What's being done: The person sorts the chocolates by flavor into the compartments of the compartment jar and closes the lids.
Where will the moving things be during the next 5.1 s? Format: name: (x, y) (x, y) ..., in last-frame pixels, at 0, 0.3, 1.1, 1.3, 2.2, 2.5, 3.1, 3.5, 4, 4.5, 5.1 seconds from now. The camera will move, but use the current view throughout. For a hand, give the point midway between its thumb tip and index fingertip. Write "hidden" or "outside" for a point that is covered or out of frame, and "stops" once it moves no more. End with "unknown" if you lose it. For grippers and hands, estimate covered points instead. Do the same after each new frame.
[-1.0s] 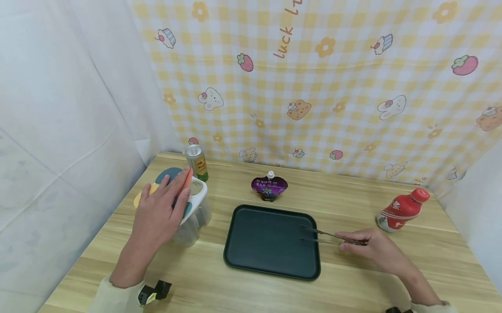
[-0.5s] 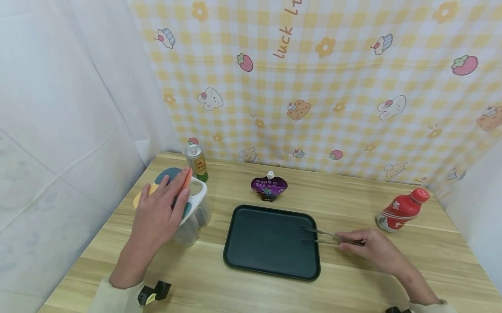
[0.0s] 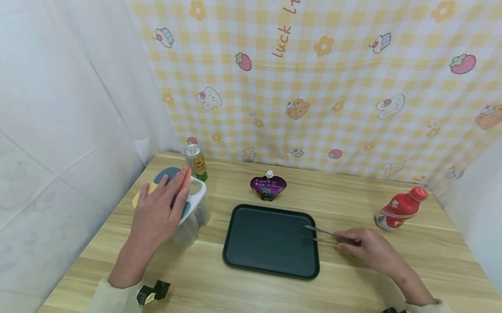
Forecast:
orange jar flap lid: (187, 178) (187, 178) (187, 178) (187, 178) (187, 182) (188, 184) (191, 187) stops
right hand: (335, 243) (334, 243) (256, 200) (235, 189) (190, 173) (185, 171) (189, 176) (187, 178) stops

